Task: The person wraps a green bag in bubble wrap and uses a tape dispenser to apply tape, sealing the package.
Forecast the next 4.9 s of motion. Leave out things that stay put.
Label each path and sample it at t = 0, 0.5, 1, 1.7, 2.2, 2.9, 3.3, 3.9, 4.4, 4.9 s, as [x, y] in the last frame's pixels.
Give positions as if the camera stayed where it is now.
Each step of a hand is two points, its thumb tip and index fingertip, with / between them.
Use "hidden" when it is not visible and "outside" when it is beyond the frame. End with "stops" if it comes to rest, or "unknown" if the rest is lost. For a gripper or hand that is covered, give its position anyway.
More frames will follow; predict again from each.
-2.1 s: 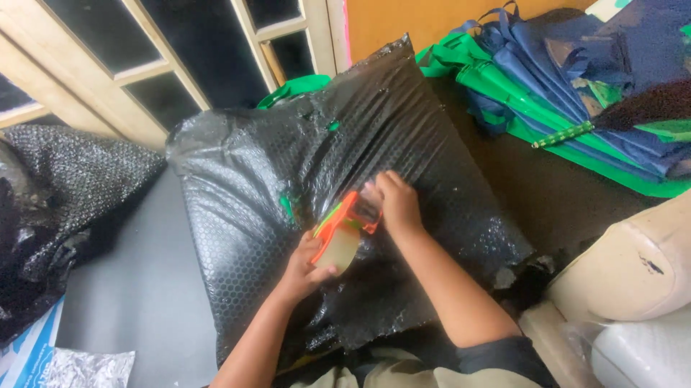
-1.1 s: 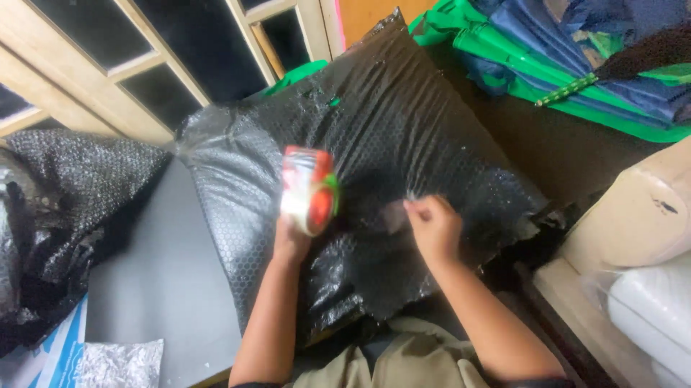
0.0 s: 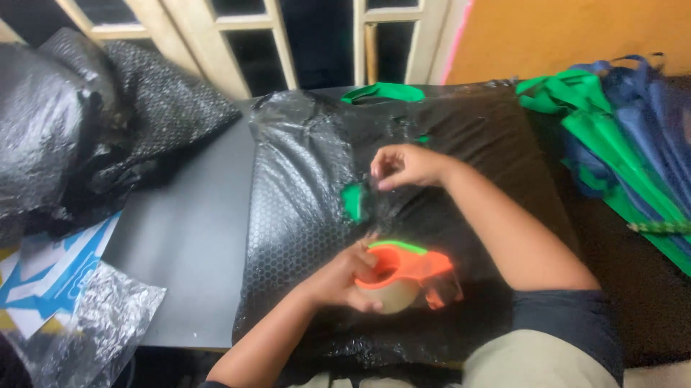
orange tape dispenser: [404, 276] [165, 191] [131, 249] [138, 238] stops
strip of clear tape: [378, 196] [376, 198] [375, 199] [376, 180] [347, 193] [340, 196] [340, 198] [334, 195] [339, 196] [348, 203]
left hand: [382, 307]/[368, 294] [164, 246]/[172, 236] [159, 251]/[141, 269] [350, 256]/[335, 206] [336, 224]/[333, 203] [335, 225]/[331, 199] [340, 207]/[323, 195] [331, 198]/[317, 188] [334, 210]/[332, 202] [333, 209]/[330, 209]
right hand: [381, 190]/[380, 177] [368, 186]/[367, 179] [368, 181]/[359, 177] [362, 160]/[358, 155] [333, 180]/[332, 176] [322, 183]/[319, 179] [320, 186]/[317, 184] [323, 190]/[333, 175] [327, 187]/[340, 177] [360, 200]/[351, 196]

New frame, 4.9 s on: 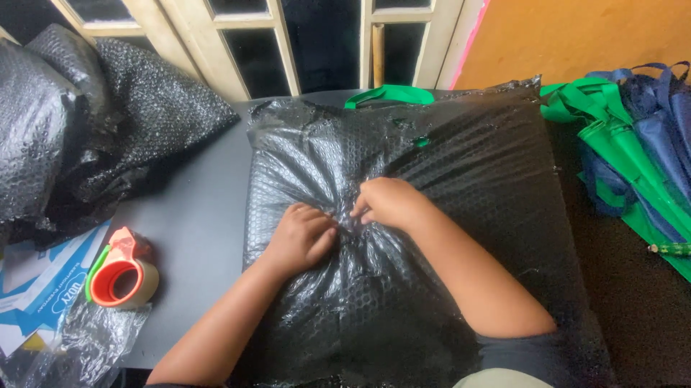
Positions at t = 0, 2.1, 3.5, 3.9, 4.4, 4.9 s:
orange tape dispenser: [121, 273] [121, 273] [121, 273] [121, 273] [121, 273] [121, 253]
green bag wrapped in black bubble wrap: [406, 232] [406, 232] [406, 232] [398, 204] stops
strip of clear tape: [350, 223] [350, 223] [350, 223] [355, 164] [356, 160] [352, 146]

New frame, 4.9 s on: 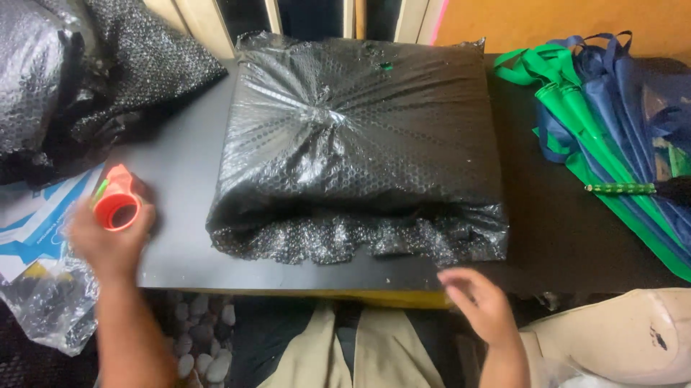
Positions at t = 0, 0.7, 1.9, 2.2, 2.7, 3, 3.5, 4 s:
orange tape dispenser: [117, 202] [194, 243] [369, 301] [365, 290] [370, 327] [372, 332] [380, 348] [389, 351]
strip of clear tape: hidden hidden hidden hidden hidden [413, 325] [416, 326] [408, 348]
left hand: [159, 212]/[114, 199] [225, 274]/[195, 239] [373, 341]/[357, 335] [355, 325]/[356, 320] [360, 376]/[341, 358] [357, 371]/[349, 358] outside/[350, 371] [355, 383]/[341, 374]
right hand: [448, 288]/[443, 272] [435, 304]/[436, 300] [388, 291]/[392, 295] [371, 301]/[374, 306] [390, 326]/[399, 334] [419, 339]/[436, 342] [427, 316]/[442, 317] [404, 339]/[413, 344]

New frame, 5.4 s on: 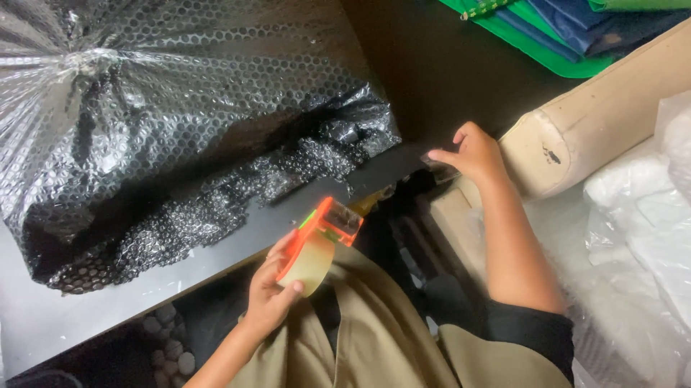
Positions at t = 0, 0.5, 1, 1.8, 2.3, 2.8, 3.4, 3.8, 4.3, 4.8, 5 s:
orange tape dispenser: [316, 246] [298, 238] [296, 256] [291, 274] [297, 296] [302, 301] [290, 279] [286, 255] [283, 259] [282, 262] [281, 267]
strip of clear tape: hidden hidden hidden [339, 244] [343, 238] [340, 256] [398, 190] [404, 182] [395, 185] stops
left hand: [300, 281]/[299, 283] [296, 282]/[296, 265] [307, 301]/[291, 295] [286, 319]/[273, 316] [283, 345]/[278, 332] [284, 352]/[274, 340] [275, 325]/[261, 324] [274, 302]/[276, 297] [292, 307]/[275, 302] [294, 307]/[269, 307] [285, 312]/[261, 318]
right hand: [432, 155]/[456, 145] [333, 225]/[338, 200] [325, 235]/[331, 237] [356, 241]/[373, 244] [350, 221]/[364, 223] [344, 256]/[347, 258] [403, 185]/[404, 184] [402, 171]/[407, 143] [302, 234]/[307, 223] [306, 251]/[312, 252] [294, 269]/[310, 260]

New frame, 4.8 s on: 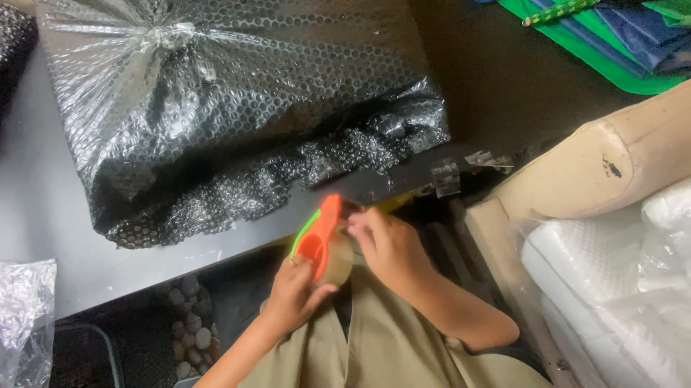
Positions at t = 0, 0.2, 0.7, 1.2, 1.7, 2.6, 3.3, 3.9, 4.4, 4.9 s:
orange tape dispenser: [324, 240] [324, 245] [323, 256] [322, 279] [278, 250] [314, 241] [311, 250] [309, 255] [314, 261] [317, 271]
strip of clear tape: hidden hidden [385, 236] [361, 237] [392, 245] hidden [410, 188] stops
strip of clear tape: hidden hidden hidden hidden hidden hidden hidden hidden [348, 253] [369, 236]
left hand: [332, 285]/[307, 283] [324, 288]/[299, 291] [319, 293]/[298, 292] [300, 313]/[290, 311] [265, 308]/[248, 301] [304, 293]/[296, 284] [321, 301]/[298, 297] [313, 299]/[288, 301] [311, 316]/[283, 302] [307, 308]/[284, 303]
right hand: [353, 230]/[359, 231] [341, 245]/[359, 237] [404, 230]/[421, 234] [358, 225]/[371, 228] [390, 236]/[398, 234] [387, 200]/[391, 171] [341, 229]/[344, 224] [342, 245]/[345, 243] [359, 250]/[374, 251] [387, 224]/[402, 225]

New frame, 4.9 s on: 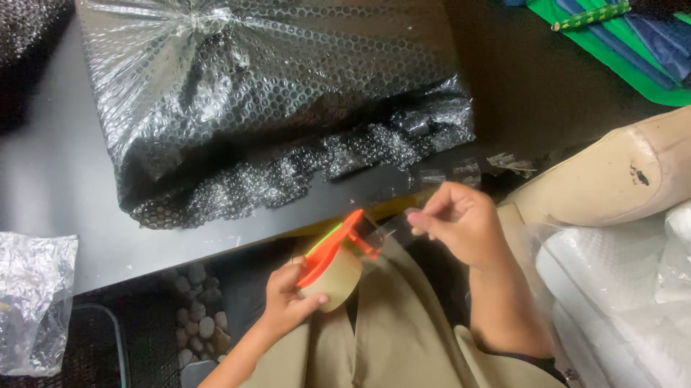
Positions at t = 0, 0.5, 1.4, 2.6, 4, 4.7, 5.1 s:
orange tape dispenser: [335, 262] [323, 276] [301, 251] [312, 240] [308, 270] [310, 283] [310, 288]
strip of clear tape: [391, 230] [360, 238] [398, 194] stops
strip of clear tape: hidden hidden hidden hidden [367, 248] [348, 234] [346, 251]
left hand: [324, 297]/[300, 292] [304, 307]/[288, 302] [287, 293]/[267, 291] [295, 280]/[288, 267] [300, 306]/[287, 308] [287, 312]/[271, 320] [285, 318]/[273, 325]
right hand: [409, 218]/[425, 221] [357, 231]/[369, 231] [403, 198]/[401, 195] [381, 196]/[387, 171] [375, 242]/[387, 245] [348, 221]/[367, 221] [345, 242]/[360, 241]

